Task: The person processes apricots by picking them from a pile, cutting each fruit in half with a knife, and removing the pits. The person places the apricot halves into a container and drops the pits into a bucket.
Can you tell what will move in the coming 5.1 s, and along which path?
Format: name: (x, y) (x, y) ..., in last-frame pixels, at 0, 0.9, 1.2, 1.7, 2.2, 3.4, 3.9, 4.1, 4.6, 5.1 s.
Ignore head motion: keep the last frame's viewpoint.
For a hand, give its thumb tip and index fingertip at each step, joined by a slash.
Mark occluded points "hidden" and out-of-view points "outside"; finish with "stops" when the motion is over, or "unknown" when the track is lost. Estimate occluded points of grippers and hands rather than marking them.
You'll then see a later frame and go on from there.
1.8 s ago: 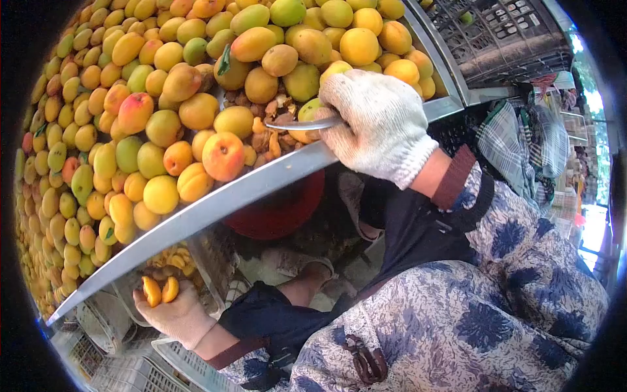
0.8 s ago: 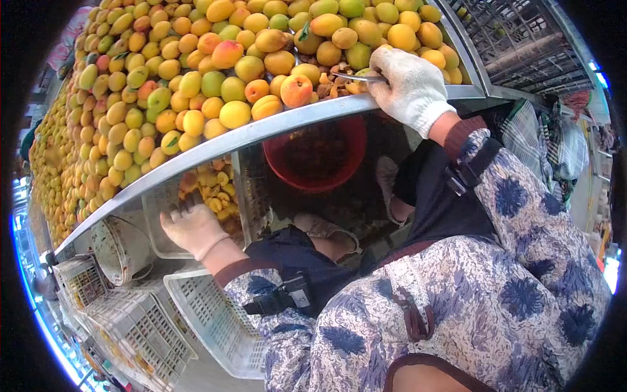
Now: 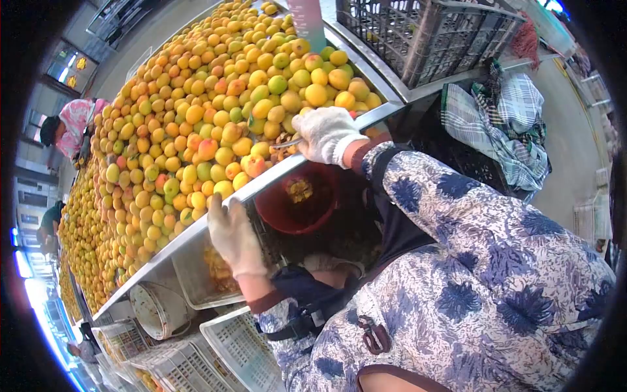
curved knife with red handle: (297, 141) (298, 140) (295, 140) (316, 206) (302, 228) (297, 249) (298, 252) (299, 256) (288, 246) (291, 264)
red-blushed orange apricot: (256, 166) (270, 196) (290, 227) (291, 241) (297, 248) (267, 263) (267, 255) (270, 260) (269, 250) (267, 263)
left hand: (233, 199)/(217, 195) (270, 202)/(262, 186) (286, 230)/(290, 212) (273, 247)/(293, 225) (274, 250)/(287, 224) (297, 253)/(242, 249) (238, 266)/(259, 239) (239, 270)/(258, 242) (255, 259)/(266, 232) (247, 283)/(273, 241)
right hand: (304, 139)/(304, 130) (305, 138)/(306, 133) (299, 146)/(300, 138) (318, 223)/(298, 204) (312, 255)/(292, 209) (308, 280)/(293, 256) (303, 268)/(297, 222) (305, 273)/(298, 228) (295, 265)/(292, 231) (299, 278)/(293, 244)

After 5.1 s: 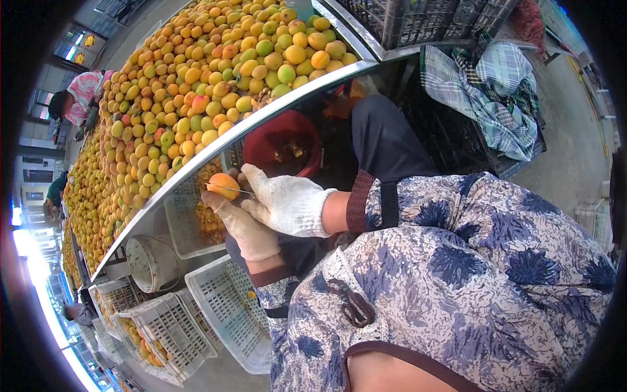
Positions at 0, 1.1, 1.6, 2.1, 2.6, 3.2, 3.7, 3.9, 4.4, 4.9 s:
curved knife with red handle: (247, 193) (257, 191) (262, 189) (279, 183) (270, 170) (278, 159) (224, 169) hidden hidden hidden
red-blushed orange apricot: (223, 187) (241, 187) (261, 188) (270, 187) (253, 196) (240, 210) (250, 213) stops
orange apricot half: hidden hidden hidden hidden (253, 179) (252, 174) (236, 257) hidden hidden hidden
left hand: (200, 198)/(234, 172) (217, 189)/(240, 168) (273, 180)/(265, 177) (274, 193)/(268, 177) (237, 201)/(254, 173) (206, 203)/(234, 177) (259, 208)/(248, 197) (232, 207)/(251, 197) (224, 207)/(251, 196) (224, 207)/(250, 195)
right hand: (250, 205)/(252, 176) (263, 201)/(255, 169) (284, 197)/(281, 183) (287, 208)/(283, 200) (272, 207)/(254, 189) (263, 164)/(264, 177) (266, 241)/(265, 254) (244, 357)/(246, 351) outside/(303, 389) (365, 384)/(338, 381)

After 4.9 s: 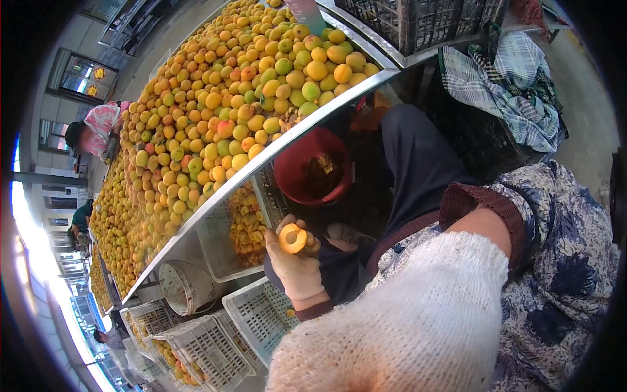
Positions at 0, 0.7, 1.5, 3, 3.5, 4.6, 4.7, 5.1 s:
curved knife with red handle: hidden hidden hidden (289, 143) (318, 149) (297, 206) (288, 175) (326, 156)
red-blushed orange apricot: (292, 238) (292, 239) (293, 239) (331, 215) (329, 217) (280, 214) (256, 217) hidden
left hand: (264, 232)/(289, 218) (263, 233)/(286, 218) (264, 238)/(287, 223) (292, 195)/(311, 182) (293, 195)/(318, 192) (264, 210)/(273, 196) (232, 219)/(242, 203) (219, 197)/(217, 194)
right hand: outside outside (152, 226)/(156, 200) (267, 166)/(272, 172) (299, 107)/(302, 129) (290, 213)/(291, 202) (292, 182)/(288, 170) (329, 168)/(314, 157)

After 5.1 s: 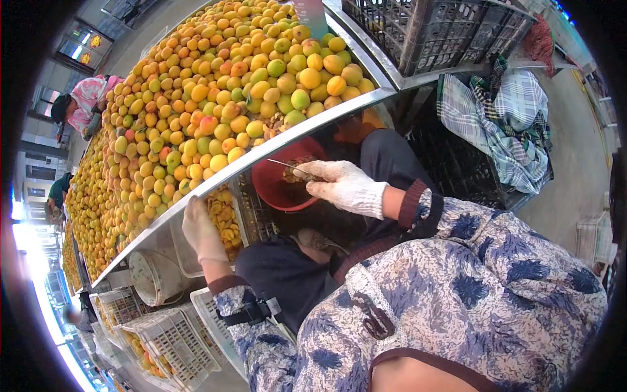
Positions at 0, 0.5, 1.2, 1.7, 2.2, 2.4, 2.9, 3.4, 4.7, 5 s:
curved knife with red handle: (308, 173) (315, 163) (339, 140) (313, 126) (332, 119) (335, 111) (284, 180) (270, 215) (273, 228) (271, 233)
yellow apricot: (236, 155) (237, 149) (237, 146) (267, 127) (277, 116) (271, 118) (276, 206) (270, 239) (245, 240) (242, 239)
left hand: (195, 200)/(194, 196) (242, 147)/(225, 157) (233, 146)/(224, 160) (262, 138)/(250, 132) (279, 121)/(260, 121) (273, 126)/(254, 114) (269, 206)/(258, 179) (241, 226)/(259, 207) (219, 236)/(226, 208) (208, 236)/(226, 207)
right hand: (309, 187)/(296, 173) (328, 178)/(315, 163) (339, 158)/(332, 151) (308, 139)/(304, 139) (328, 127)/(318, 123) (328, 121)/(320, 113) (297, 202)/(279, 173) (289, 231)/(274, 185) (274, 248)/(278, 209) (272, 250)/(277, 215)

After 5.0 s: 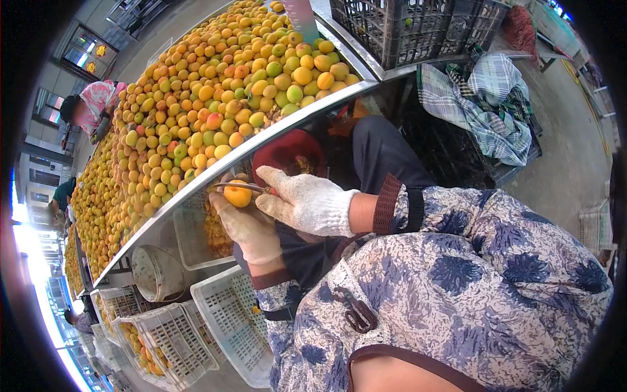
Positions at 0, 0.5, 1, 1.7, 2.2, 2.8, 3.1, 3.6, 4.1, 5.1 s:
curved knife with red handle: (263, 190) (264, 192) (262, 196) (271, 194) (272, 193) (279, 190) (274, 196) (267, 198) (278, 198) (298, 212)
yellow apricot: (237, 193) (239, 189) (242, 193) (248, 189) (254, 188) (262, 185) (255, 189) (246, 194) (274, 193) (285, 215)
left hand: (208, 196)/(226, 175) (207, 189)/(231, 168) (224, 191)/(240, 179) (228, 189)/(251, 175) (235, 190)/(255, 176) (273, 173)/(264, 167) (262, 178)/(253, 167) (246, 189)/(249, 173) (293, 187)/(277, 178) (293, 212)/(282, 194)
right hand: (262, 201)/(269, 178) (264, 206)/(267, 185) (264, 207)/(269, 187) (272, 206)/(272, 171) (277, 206)/(272, 173) (286, 200)/(275, 166) (280, 200)/(265, 165) (267, 208)/(262, 178) (295, 199)/(289, 184) (315, 229)/(301, 218)

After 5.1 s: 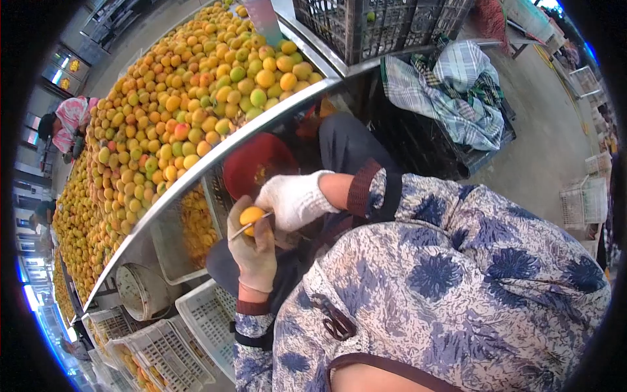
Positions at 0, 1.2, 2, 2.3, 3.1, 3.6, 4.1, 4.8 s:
curved knife with red handle: (266, 216) (250, 203) (228, 225) (235, 147) (255, 108) (255, 111) (281, 150) (230, 173)
yellow apricot: (253, 220) (229, 209) (210, 227) (238, 225) (292, 219) (291, 225) (285, 223) (243, 218)
left hand: (260, 216)/(248, 199) (234, 201)/(214, 194) (186, 234)/(193, 203) (203, 215)/(230, 196) (261, 185)/(286, 192) (257, 189)/(287, 192) (247, 189)/(290, 197) (206, 208)/(230, 192)
right hand: (284, 232)/(270, 222) (225, 195)/(232, 207) (215, 234)/(197, 212) (210, 122)/(208, 146) (234, 110)/(239, 137) (235, 110)/(235, 133) (274, 100)/(271, 121) (233, 197)/(228, 189)

